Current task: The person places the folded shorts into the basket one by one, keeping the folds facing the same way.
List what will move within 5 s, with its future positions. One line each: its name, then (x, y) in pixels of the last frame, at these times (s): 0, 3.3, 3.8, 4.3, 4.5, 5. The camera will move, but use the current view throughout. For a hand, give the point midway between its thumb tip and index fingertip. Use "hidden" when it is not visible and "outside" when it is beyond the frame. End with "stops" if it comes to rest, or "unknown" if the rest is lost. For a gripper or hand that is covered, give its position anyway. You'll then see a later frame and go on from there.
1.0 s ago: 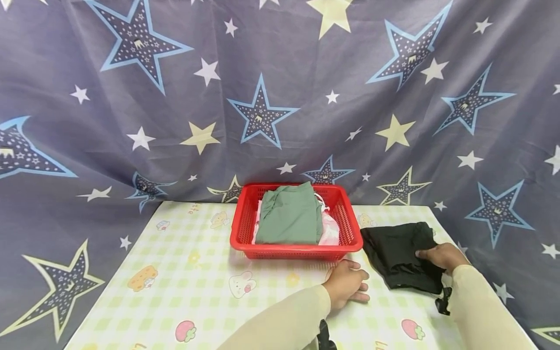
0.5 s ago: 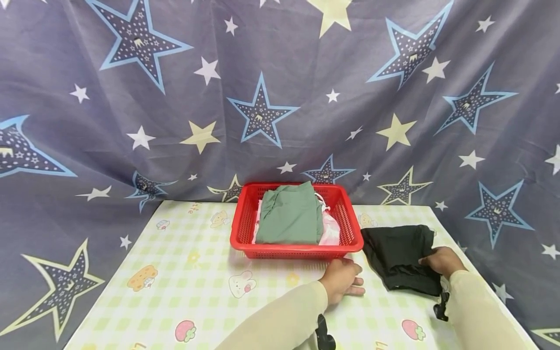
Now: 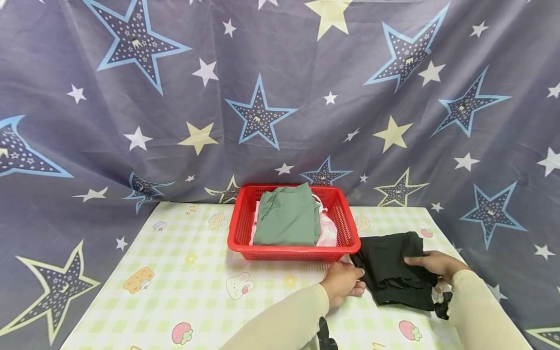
black folded shorts: hidden (395, 296) (368, 301) (333, 302) (320, 302) (297, 303)
left hand: (352, 267) (350, 285) (325, 294) (291, 293) (277, 292) (255, 289)

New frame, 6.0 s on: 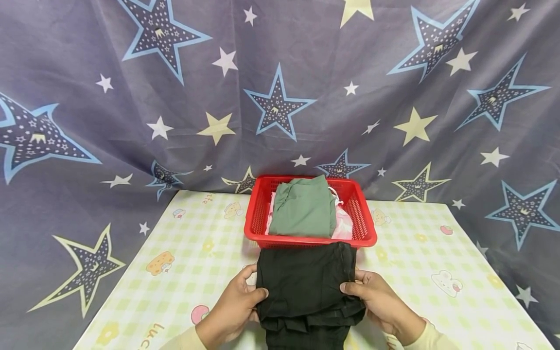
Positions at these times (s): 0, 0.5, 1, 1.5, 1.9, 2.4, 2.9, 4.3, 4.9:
black folded shorts: (309, 292) (309, 282) (311, 262) (312, 242) (312, 231) (311, 220) (310, 211) (308, 199) (308, 200)
left hand: (263, 278) (263, 265) (264, 246) (266, 228) (267, 218) (268, 207) (269, 198) (271, 187) (271, 189)
right hand: (327, 278) (329, 267) (331, 249) (332, 232) (332, 222) (332, 212) (332, 204) (330, 190) (329, 193)

